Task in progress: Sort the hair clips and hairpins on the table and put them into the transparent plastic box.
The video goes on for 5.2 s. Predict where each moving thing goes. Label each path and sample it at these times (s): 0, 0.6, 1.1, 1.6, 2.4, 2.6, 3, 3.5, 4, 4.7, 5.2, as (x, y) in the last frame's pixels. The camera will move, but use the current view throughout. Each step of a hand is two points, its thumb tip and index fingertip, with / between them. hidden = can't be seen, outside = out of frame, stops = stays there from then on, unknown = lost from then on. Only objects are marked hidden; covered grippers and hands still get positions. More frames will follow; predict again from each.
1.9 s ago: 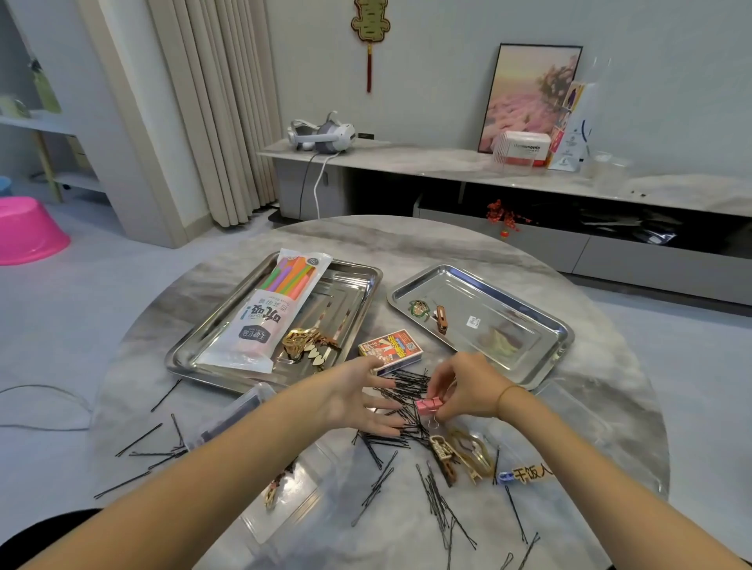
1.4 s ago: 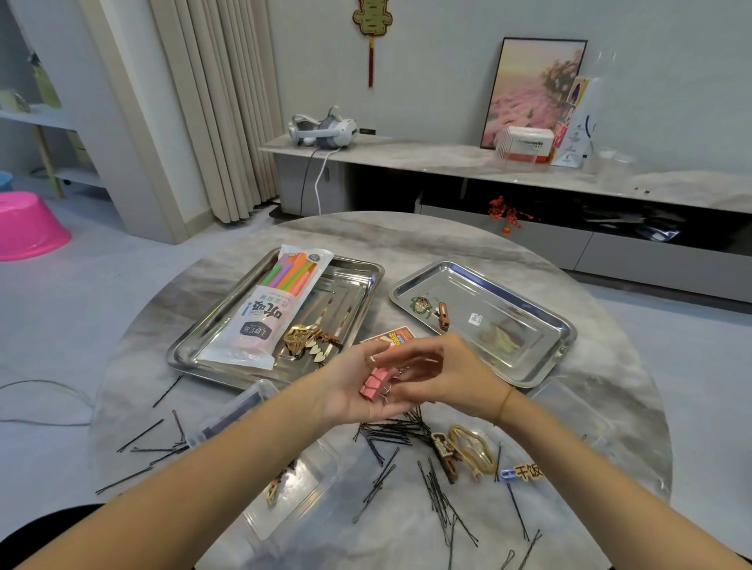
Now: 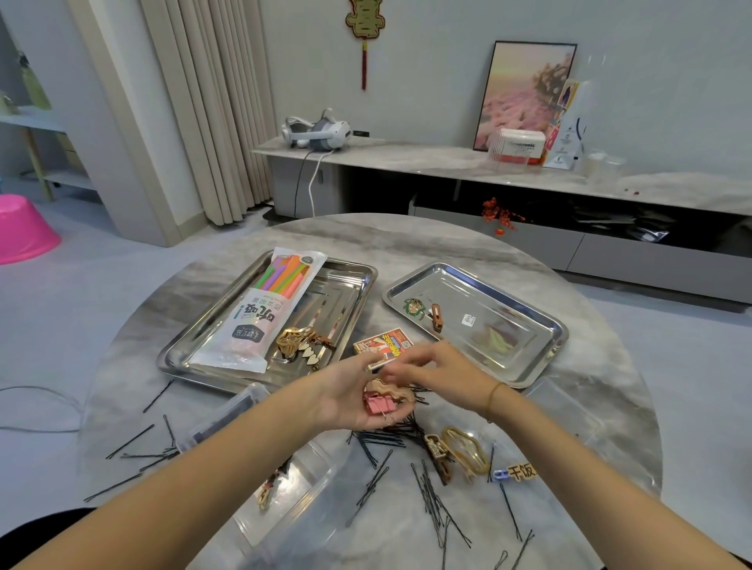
pink hair clip: (381, 404) (379, 405) (385, 427) (388, 437) hidden hidden hidden hidden hidden hidden hidden
wavy beige hair clip: (382, 388) (389, 390) (395, 412) (398, 425) hidden hidden hidden hidden hidden hidden hidden
bunch of beige and gold hair clips: (456, 451) (439, 440) (444, 438) (439, 397) (391, 380) (356, 365) (265, 418) (262, 497) (282, 485) stops
blue clip with Chinese characters: (515, 472) (515, 472) (515, 472) (515, 472) (515, 472) (515, 472) (515, 472) (515, 472) (515, 472) (529, 478) (482, 392)
left hand: (392, 355)/(411, 385) (395, 379)/(407, 389) (402, 402)/(408, 416) (398, 397)/(418, 426) (400, 353)/(418, 381) (373, 345)/(389, 363) (318, 393)/(282, 408) (292, 479)/(291, 469) (275, 389)/(277, 379) (433, 419)/(448, 373) (438, 388)/(445, 401)
right hand: (385, 367)/(380, 375) (438, 456)/(443, 420) (449, 453)/(442, 428) (429, 413)/(433, 405) (402, 351)/(382, 328) (426, 350)/(410, 339) (440, 371)/(425, 373) (447, 382)/(439, 384) (452, 390)/(443, 389) (498, 481)/(488, 444) (465, 401)/(469, 402)

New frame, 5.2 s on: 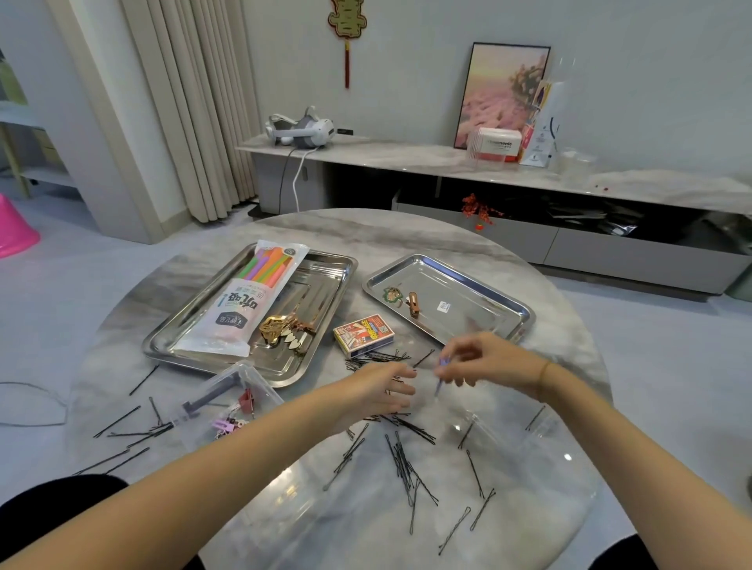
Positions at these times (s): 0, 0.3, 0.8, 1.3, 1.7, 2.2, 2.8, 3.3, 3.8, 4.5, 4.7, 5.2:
blue clip with Chinese characters: (445, 362) (395, 383) (362, 358) (364, 317) (344, 323) (341, 322) (337, 321) (336, 317) (328, 311) (247, 313) hidden hidden
copper brown hair clip: (412, 304) (412, 304) (412, 304) (412, 304) (408, 308) (318, 328) (324, 339) (321, 336) (311, 330) (232, 325) (221, 330) hidden
round green hair clip: (392, 295) (392, 295) (392, 295) (392, 295) (392, 295) (392, 295) (392, 295) (392, 290) (326, 320) (238, 329) (226, 335) (226, 333)
left hand: (410, 364)/(417, 377) (401, 355)/(413, 374) (371, 349)/(384, 351) (346, 296)/(378, 311) (313, 295)/(354, 313) (302, 299)/(345, 318) (321, 315)/(339, 319) (316, 306)/(342, 315) (282, 302)/(325, 310) (232, 308)/(256, 309) (216, 316)/(243, 317) (216, 316)/(240, 313)
right hand: (433, 374)/(437, 375) (406, 371)/(392, 350) (426, 342)/(415, 331) (403, 315)/(403, 313) (412, 309)/(407, 312) (344, 306)/(331, 331) (388, 315)/(385, 303) (382, 312)/(380, 288) (337, 289)/(323, 286) (288, 333)/(288, 312) (268, 339)/(273, 307) (263, 326)/(295, 300)

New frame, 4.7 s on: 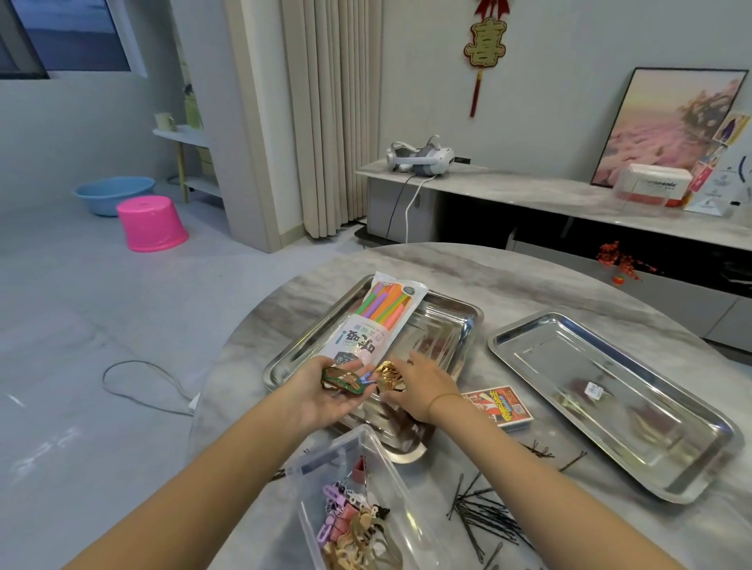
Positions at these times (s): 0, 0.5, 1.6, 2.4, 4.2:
round green hair clip: (345, 383) (345, 381) (366, 407) (340, 505) hidden
gold openwork hair clip: (389, 376) (389, 360) (358, 379) hidden hidden
three-heart hair clip: hidden hidden (393, 409) (397, 467) hidden
small brown patterned hair clip: (401, 380) (401, 380) (401, 380) (401, 380) (381, 406)
left hand: (340, 362)/(367, 369) (340, 362)/(366, 365) (365, 353)/(391, 380) (399, 495)/(408, 490) (337, 347)/(368, 370)
right hand: (383, 392)/(390, 353) (377, 372)/(412, 347) (373, 386)/(376, 390) (421, 418)/(412, 422) (373, 399)/(369, 368)

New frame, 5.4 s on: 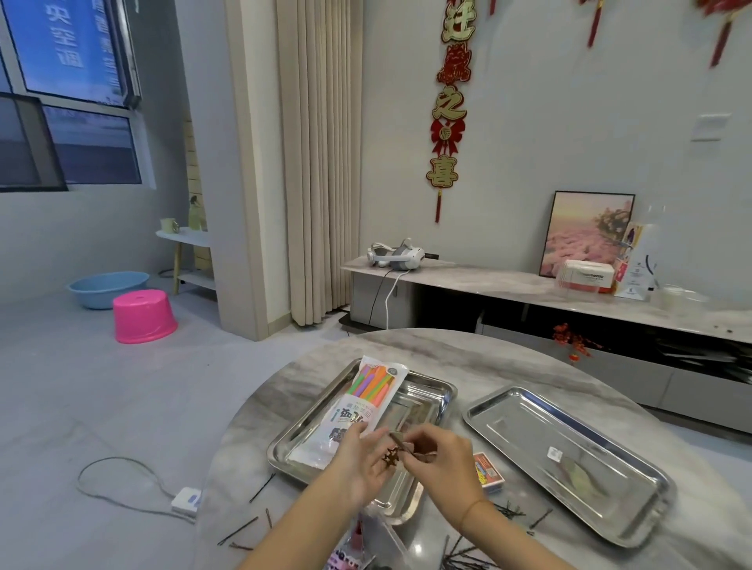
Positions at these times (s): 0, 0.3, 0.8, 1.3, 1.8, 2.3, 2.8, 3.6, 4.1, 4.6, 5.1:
three-heart hair clip: (399, 442) (471, 458) (446, 510) (399, 539) (395, 553) (395, 553) (395, 553) (395, 553) hidden hidden hidden
small brown patterned hair clip: (390, 456) (434, 476) hidden hidden hidden hidden hidden hidden hidden hidden hidden
large bunch of black bobby pins: (470, 552) (470, 552) (470, 552) (470, 552) (481, 545) (474, 552) (467, 533) (468, 495) (416, 488) (376, 494) (362, 508)
transparent plastic box: (367, 547) (367, 547) (367, 547) (367, 547) (367, 547) outside (376, 555) (368, 557) (372, 569) stops
left hand: (370, 423)/(396, 431) (444, 450)/(466, 467) (434, 489)/(445, 502) (385, 552)/(393, 532) (366, 471)/(373, 462) (343, 500)/(349, 487) (316, 495)/(318, 489) (323, 515)/(329, 492) (391, 470)/(411, 495) (374, 475)/(404, 493) (362, 490)/(379, 499)
right hand: (403, 457)/(399, 452) (449, 462)/(449, 455) (477, 462)/(453, 473) (495, 509)/(491, 484) outside/(480, 485) outside/(462, 534) outside/(502, 568) (467, 504)/(464, 513) (393, 456)/(391, 467) (364, 465)/(355, 469) (368, 504)/(356, 489)

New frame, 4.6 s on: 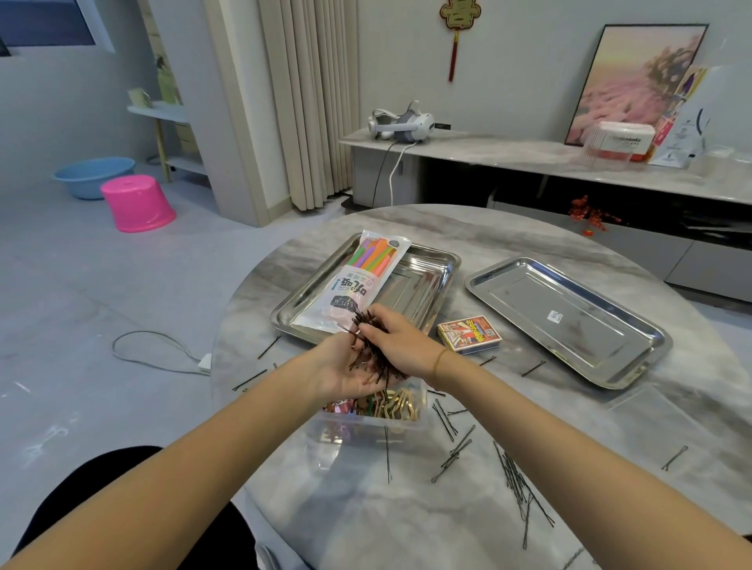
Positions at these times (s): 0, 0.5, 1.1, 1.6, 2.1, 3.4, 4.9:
large bunch of black bobby pins: (374, 347) (360, 359) (378, 405) stops
small bunch of black bobby pins: (514, 429) (514, 429) (514, 429) (514, 429) (514, 426) (484, 348) hidden
left hand: (372, 331)/(402, 346) (361, 344)/(377, 351) (354, 375)/(367, 354) (401, 324)/(405, 331) (478, 369)/(484, 370) (462, 323)/(490, 366) (363, 331)/(368, 326)
right hand: (360, 322)/(352, 325) (366, 355)/(354, 344) (394, 348)/(372, 355) (454, 361)/(441, 352) (488, 444)/(518, 386) (474, 343)/(472, 339) (425, 425)/(427, 433)

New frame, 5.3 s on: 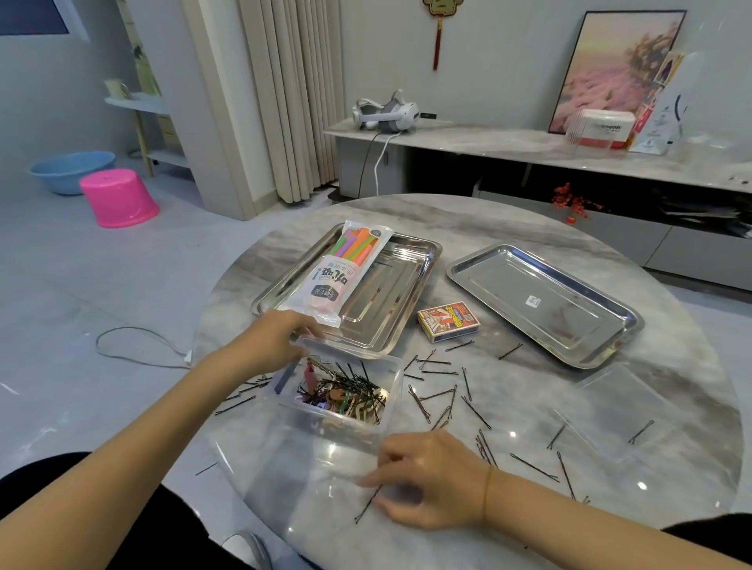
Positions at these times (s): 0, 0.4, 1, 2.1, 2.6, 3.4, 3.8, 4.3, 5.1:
loose group of black bobby pins: (419, 425) (416, 409) (413, 386) (440, 411) (440, 410) (462, 410) (489, 441) (475, 427) (463, 427)
transparent plastic box: (338, 393) (335, 399) (328, 409) (325, 399) stops
left hand: (306, 351)/(324, 335) (301, 346)/(328, 337) (332, 341)/(358, 346) (451, 353)/(445, 330) (446, 383)/(467, 363) (458, 390)/(429, 359) (480, 401)/(477, 378) (432, 357)/(464, 365) (446, 401)/(467, 383)
right hand: (376, 493)/(363, 488) (390, 490)/(388, 478) (409, 393)/(399, 359) (476, 376)/(460, 364) (473, 374)/(450, 350) (604, 427)/(570, 409) (552, 458)/(550, 424) (507, 391)/(499, 373) (536, 414)/(522, 384)

